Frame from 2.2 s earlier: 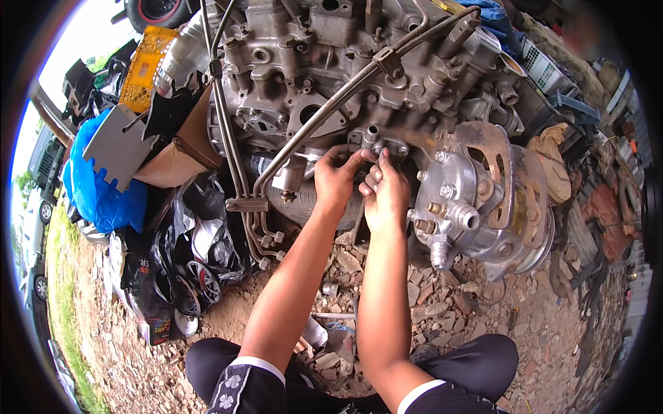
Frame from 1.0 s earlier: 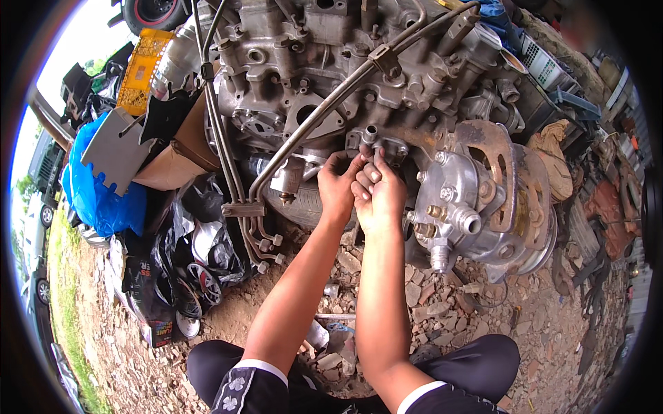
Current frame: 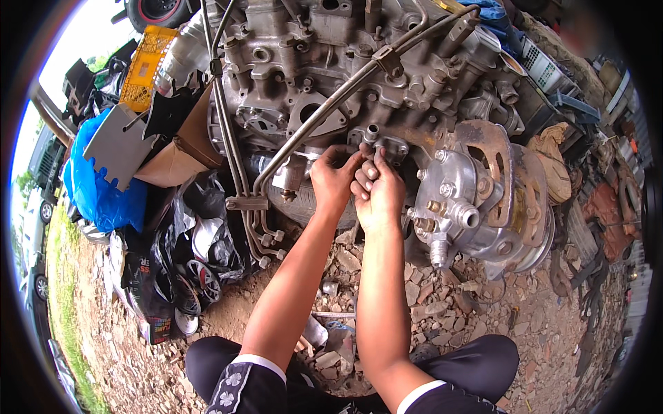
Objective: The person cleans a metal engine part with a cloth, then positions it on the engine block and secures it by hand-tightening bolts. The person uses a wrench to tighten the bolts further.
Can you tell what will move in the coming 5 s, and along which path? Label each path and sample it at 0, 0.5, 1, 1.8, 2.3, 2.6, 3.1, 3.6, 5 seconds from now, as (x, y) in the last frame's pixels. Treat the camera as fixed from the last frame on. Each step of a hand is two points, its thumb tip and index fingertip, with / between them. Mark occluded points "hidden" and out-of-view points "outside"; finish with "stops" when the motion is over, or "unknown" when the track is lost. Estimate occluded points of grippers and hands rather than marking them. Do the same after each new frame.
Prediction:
metal engine cover with pipe stub: (377, 141) (375, 141) (376, 142) (376, 141) (377, 142) (375, 142) (376, 143) (373, 146) (369, 174)
left hand: (361, 154)/(353, 152) (352, 151)/(351, 152) (360, 153)/(359, 160) (356, 149)/(366, 158) (358, 150)/(368, 158) (355, 148)/(368, 153) (362, 151)/(368, 155) (348, 148)/(360, 153) (360, 177)/(350, 153)
right hand: (385, 148)/(362, 148) (385, 151)/(367, 143) (381, 151)/(372, 138) (384, 152)/(366, 153) (384, 149)/(367, 151) (379, 150)/(366, 150) (381, 148)/(369, 155) (373, 153)/(359, 168) (376, 201)/(369, 197)

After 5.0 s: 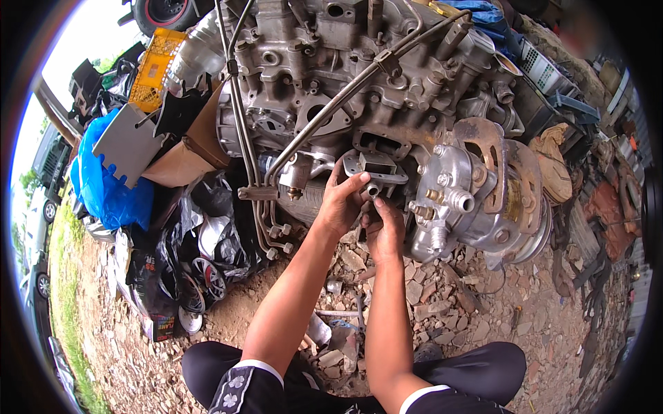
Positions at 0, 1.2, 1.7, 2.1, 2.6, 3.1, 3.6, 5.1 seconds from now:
metal engine cover with pipe stub: (374, 172) (387, 151) (389, 151) (383, 147) (381, 146) (370, 170) (379, 166) (382, 146)
small steel bolt: hidden (388, 191) (396, 188) (395, 188) (397, 180) (391, 186) (402, 177) (404, 157)
left hand: (365, 174)/(355, 152) (366, 133)/(373, 146) (368, 139)/(367, 159) (358, 148)/(367, 156) (355, 155)/(364, 155) (358, 165)/(361, 159) (362, 161)/(369, 160) (368, 138)/(357, 145)
right hand: (380, 198)/(374, 194) (387, 196)/(385, 193) (391, 193)/(389, 188) (389, 193)/(387, 188) (392, 182)/(390, 170) (386, 189)/(388, 177) (404, 180)/(402, 171) (401, 162)/(396, 172)

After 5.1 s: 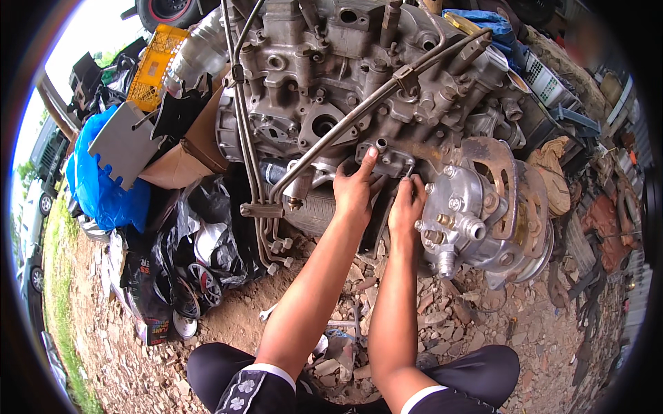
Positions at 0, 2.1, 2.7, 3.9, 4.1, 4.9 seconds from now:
small steel bolt: (409, 171) (391, 176) (387, 167) (389, 160) (390, 160) hidden
left hand: (373, 151)/(361, 155) (376, 151)/(363, 154) (375, 150)/(367, 155) (377, 151)/(376, 156) stops
right hand: (406, 176)/(400, 185) (386, 185)/(396, 184) (381, 172)/(391, 171) (389, 162)/(390, 168) (387, 160)/(389, 166) (391, 161)/(380, 166)

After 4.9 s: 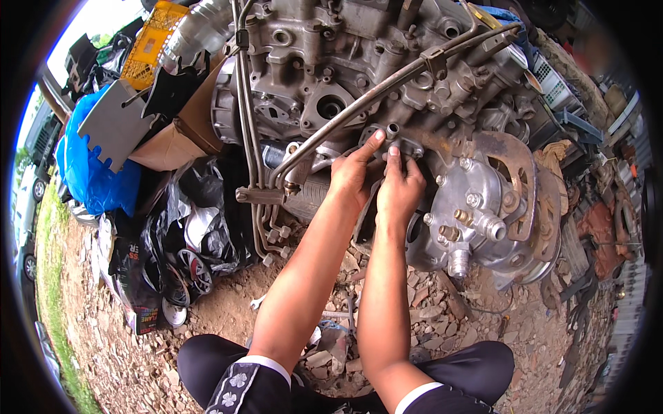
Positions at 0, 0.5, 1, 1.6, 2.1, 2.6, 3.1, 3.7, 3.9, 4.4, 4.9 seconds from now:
small steel bolt: hidden hidden (394, 149) (397, 148) (396, 148) hidden hidden (390, 156) (390, 162) (416, 160) (417, 159)
right hand: (397, 149)/(384, 153) (393, 147)/(382, 153) (400, 149)/(384, 151) (402, 150)/(384, 153) (404, 151)/(383, 153) (397, 147)/(382, 156) (400, 143)/(390, 154) (400, 149)/(399, 151) (396, 164)/(399, 166) (415, 167)/(419, 167) (412, 161)/(422, 159)

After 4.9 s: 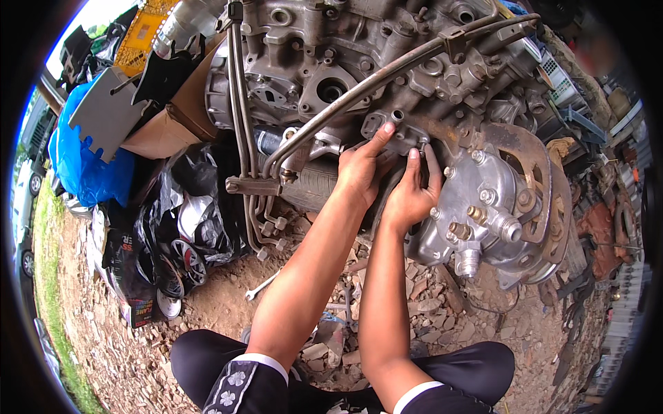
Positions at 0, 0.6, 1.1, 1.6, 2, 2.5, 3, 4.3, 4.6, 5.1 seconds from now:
silver combination wrench: (263, 286) (263, 286) (263, 286) (263, 286) (263, 286) (263, 286) (263, 286) hidden (271, 275) (255, 291)
left hand: (389, 125)/(393, 133) (387, 126)/(394, 138) (389, 128)/(393, 137) (389, 128)/(394, 142) (390, 125)/(394, 141) (381, 123)/(393, 138) (353, 127)/(379, 145) (276, 292)/(276, 286) (267, 291)/(270, 284) (288, 334)/(316, 316)
right hand: (417, 150)/(427, 148) (430, 150)/(414, 149) (427, 152)/(419, 150) (430, 150)/(414, 152) (429, 152)/(421, 154) (428, 150)/(416, 150) (425, 149)/(423, 154) (329, 268)/(332, 266) (320, 295)/(320, 292) (355, 316)/(347, 313)

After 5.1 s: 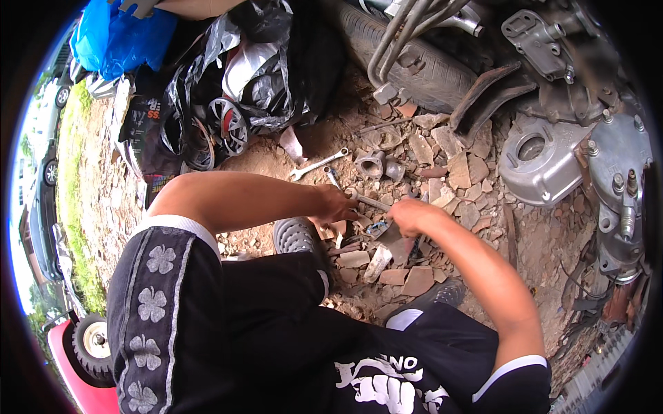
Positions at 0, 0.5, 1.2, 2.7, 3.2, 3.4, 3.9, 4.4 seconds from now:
small steel bolt: hidden hidden hidden (452, 107) (420, 103) (480, 61) (510, 27) (509, 21)
blue gasket: (376, 228) (376, 228) (392, 228) (428, 129) (374, 149) stops
broken tile shard: (336, 227) (320, 170) (307, 167) (307, 167) (307, 167) (307, 167) hidden hidden
left hand: (326, 232)/(363, 218) (304, 174)/(331, 158) (338, 194)/(355, 190) (416, 170)/(408, 169) (332, 160)/(334, 153) (339, 163)/(346, 153) (367, 164)/(374, 153) (346, 170)/(355, 159)
right hand: (409, 231)/(400, 224) (399, 231)/(393, 214) (396, 235)/(398, 227) (446, 115)/(449, 106) (428, 100)/(426, 93) (483, 70)/(485, 63) (520, 36)/(517, 34) (517, 27)/(510, 23)

